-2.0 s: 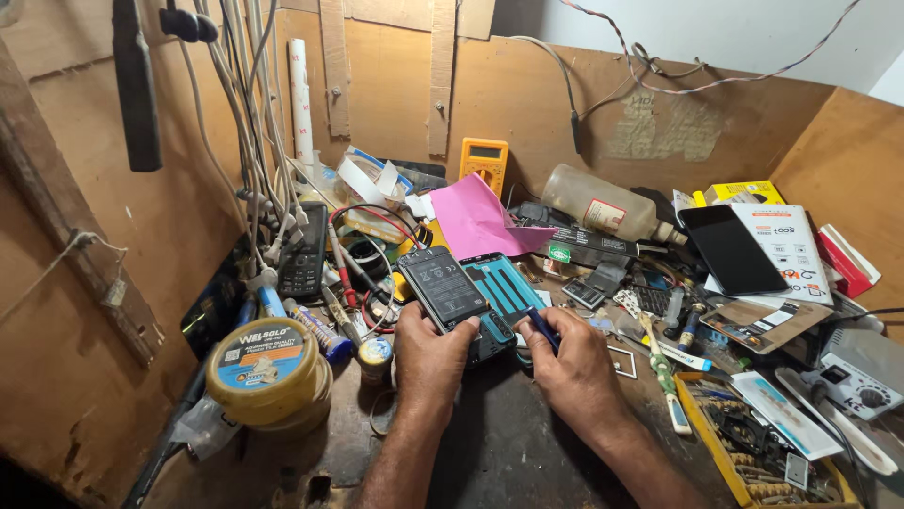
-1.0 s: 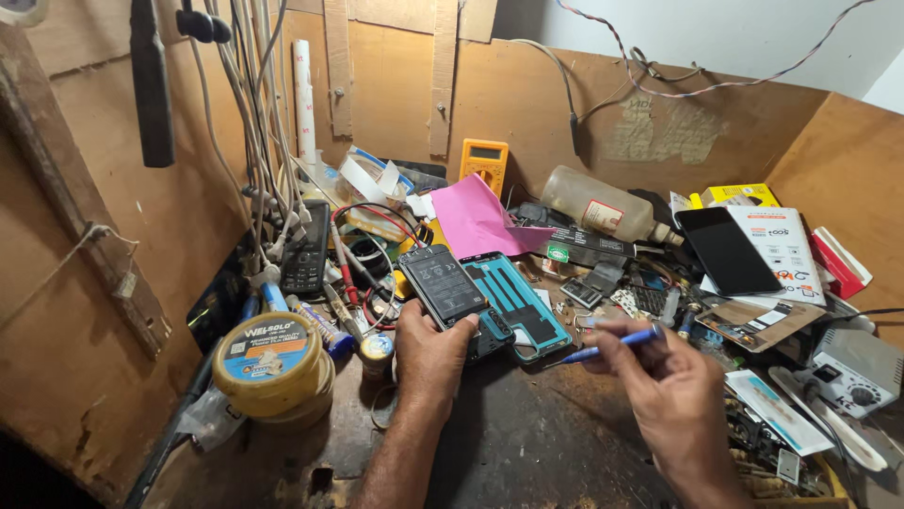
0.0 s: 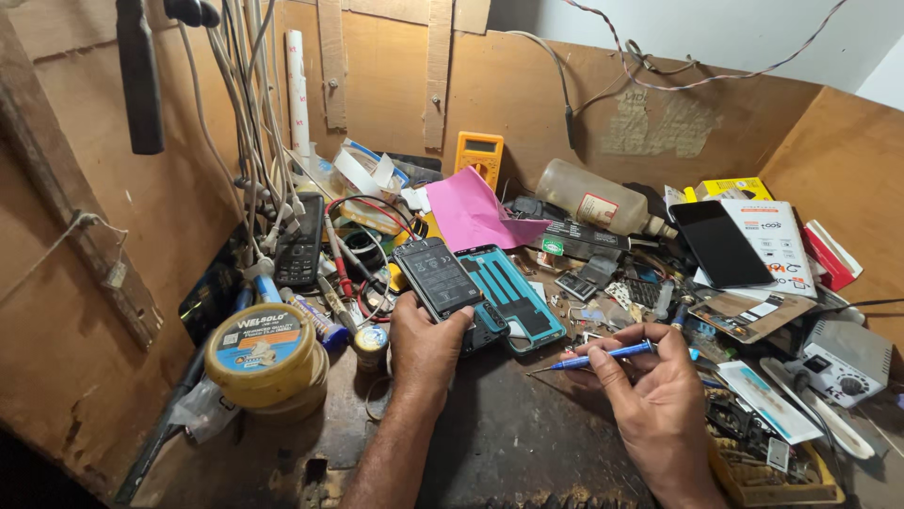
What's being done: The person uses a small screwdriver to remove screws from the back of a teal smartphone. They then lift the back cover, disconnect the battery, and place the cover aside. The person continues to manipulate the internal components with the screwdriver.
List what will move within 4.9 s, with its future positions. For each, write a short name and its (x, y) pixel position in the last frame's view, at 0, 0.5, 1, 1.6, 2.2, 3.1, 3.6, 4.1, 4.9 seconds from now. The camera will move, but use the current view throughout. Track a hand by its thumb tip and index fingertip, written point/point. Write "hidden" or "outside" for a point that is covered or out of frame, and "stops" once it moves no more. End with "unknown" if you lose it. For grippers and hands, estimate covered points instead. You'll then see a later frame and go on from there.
small blue screwdriver: (593, 359) (597, 358) (572, 359) (548, 361) (532, 315) (532, 314) (541, 304) (559, 289) (549, 306)
right hand: (600, 353)/(615, 339) (601, 352)/(617, 336) (547, 368)/(549, 370) (530, 368)/(538, 355) (517, 316)/(526, 316) (519, 316)/(524, 317) (529, 311)/(528, 314) (561, 282)/(565, 273) (554, 301)/(574, 271)

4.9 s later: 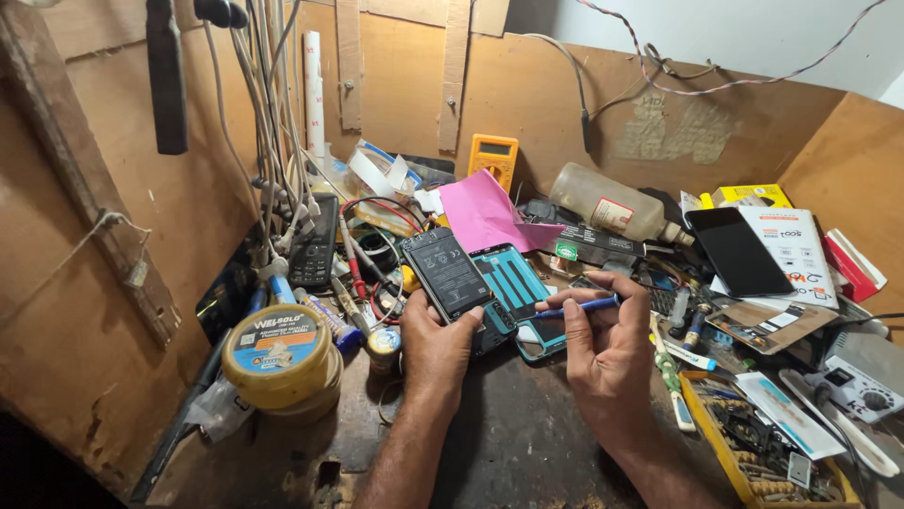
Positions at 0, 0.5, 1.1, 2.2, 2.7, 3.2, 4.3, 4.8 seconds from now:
right hand: (568, 307)/(589, 277) (566, 307)/(586, 279) (565, 307)/(585, 280) (561, 308)/(584, 284) (555, 311)/(579, 292) (544, 305)/(564, 295) (539, 307)/(555, 278) (537, 299)/(562, 277)

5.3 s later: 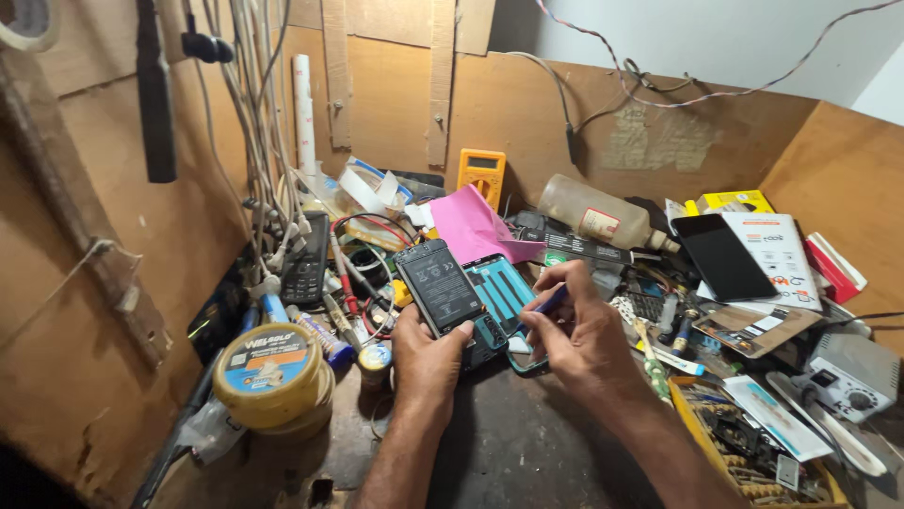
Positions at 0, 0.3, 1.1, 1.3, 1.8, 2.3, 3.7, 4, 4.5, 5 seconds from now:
small blue screwdriver: (540, 311) (539, 311) (537, 310) (539, 311) (540, 308) (539, 307) (554, 305) (590, 305) (650, 299) (627, 353)
right hand: (522, 313)/(540, 288) (525, 314)/(544, 287) (525, 316)/(541, 288) (519, 309)/(543, 286) (525, 311)/(544, 285) (529, 312)/(541, 283) (539, 301)/(562, 266) (579, 294)/(611, 263) (633, 304)/(626, 316) (606, 358)/(616, 346)

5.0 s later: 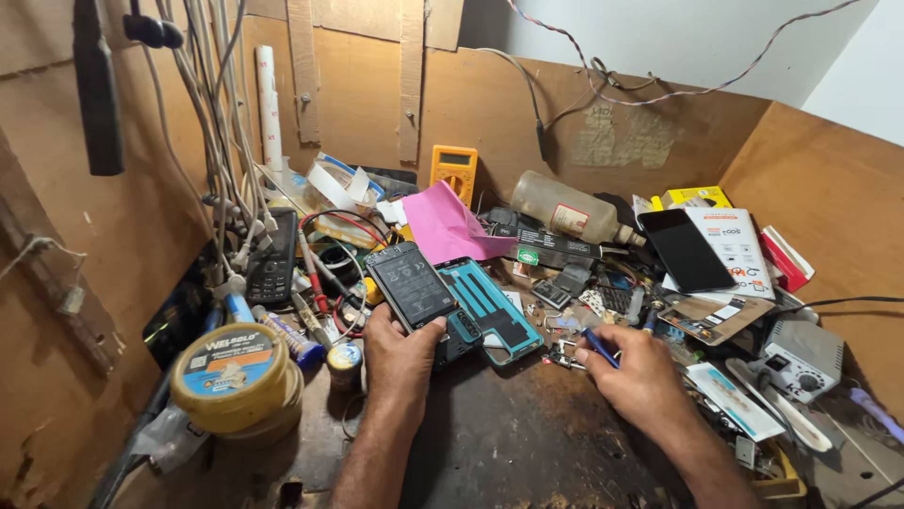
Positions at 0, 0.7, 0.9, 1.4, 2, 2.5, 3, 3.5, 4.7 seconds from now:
small blue screwdriver: (597, 345) (604, 339) (610, 360) (574, 344) (578, 338) (565, 357) (563, 363) (561, 324) (492, 291)
right hand: (578, 351)/(588, 339) (585, 350)/(597, 353) (586, 372)/(602, 368) (550, 357)/(562, 348) (561, 344)/(574, 338) (547, 371)/(552, 362) (541, 380)/(550, 370) (537, 327)/(546, 332) (470, 298)/(473, 302)

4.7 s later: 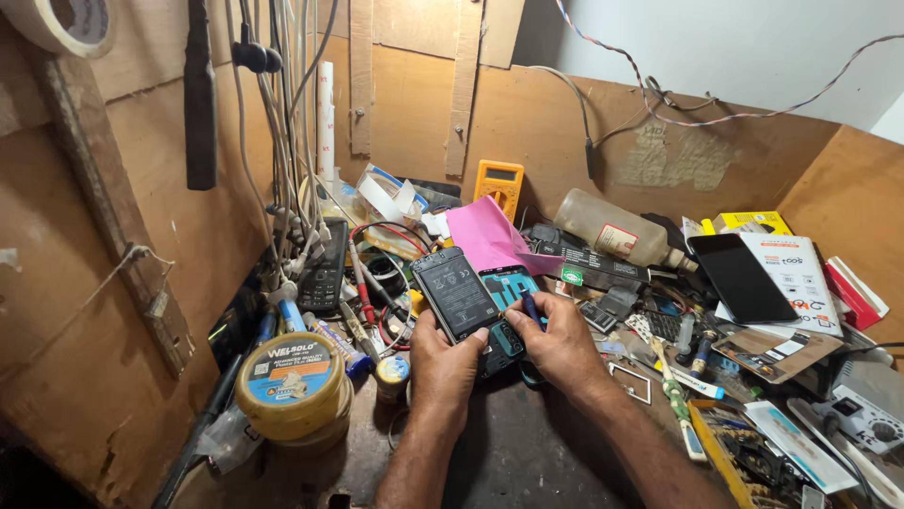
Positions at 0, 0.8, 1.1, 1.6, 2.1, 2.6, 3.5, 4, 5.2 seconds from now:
small blue screwdriver: (531, 308) (535, 308) (566, 286) (570, 304) (554, 315) (551, 315) (547, 314) (545, 311) (540, 309)
right hand: (509, 314)/(511, 319) (512, 315)/(511, 318) (545, 279)/(533, 284) (564, 297)/(580, 289) (558, 310)/(572, 290) (555, 311)/(569, 293) (552, 311)/(566, 291) (546, 303)/(564, 289) (539, 297)/(556, 289)

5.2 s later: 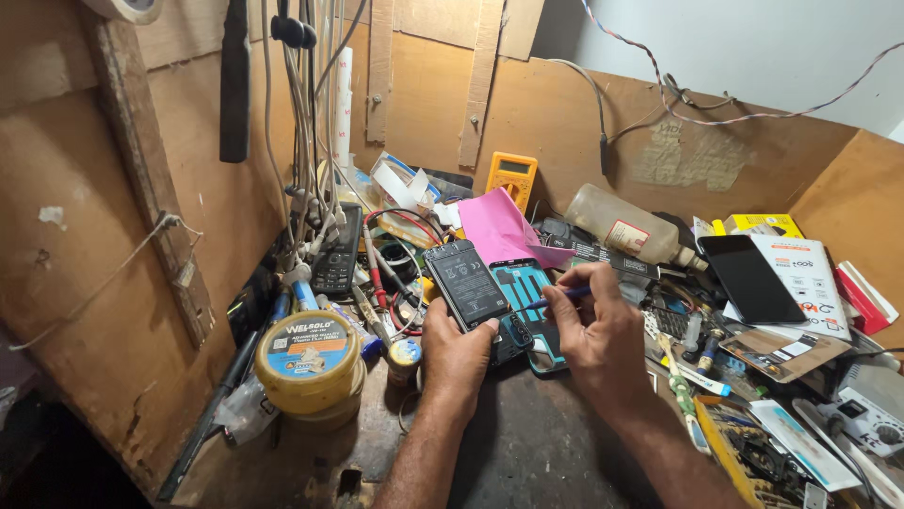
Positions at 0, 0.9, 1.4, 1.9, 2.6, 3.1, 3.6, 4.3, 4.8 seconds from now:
small blue screwdriver: (549, 301) (541, 285) (543, 286) (543, 287) (542, 286) (542, 291) (542, 290) (595, 317) (590, 325)
right hand: (549, 290)/(566, 282) (530, 278)/(553, 265) (532, 279)/(550, 266) (526, 281)/(556, 265) (529, 279)/(553, 262) (532, 280)/(550, 266) (530, 279)/(551, 265) (572, 319)/(595, 322) (572, 334)/(592, 333)

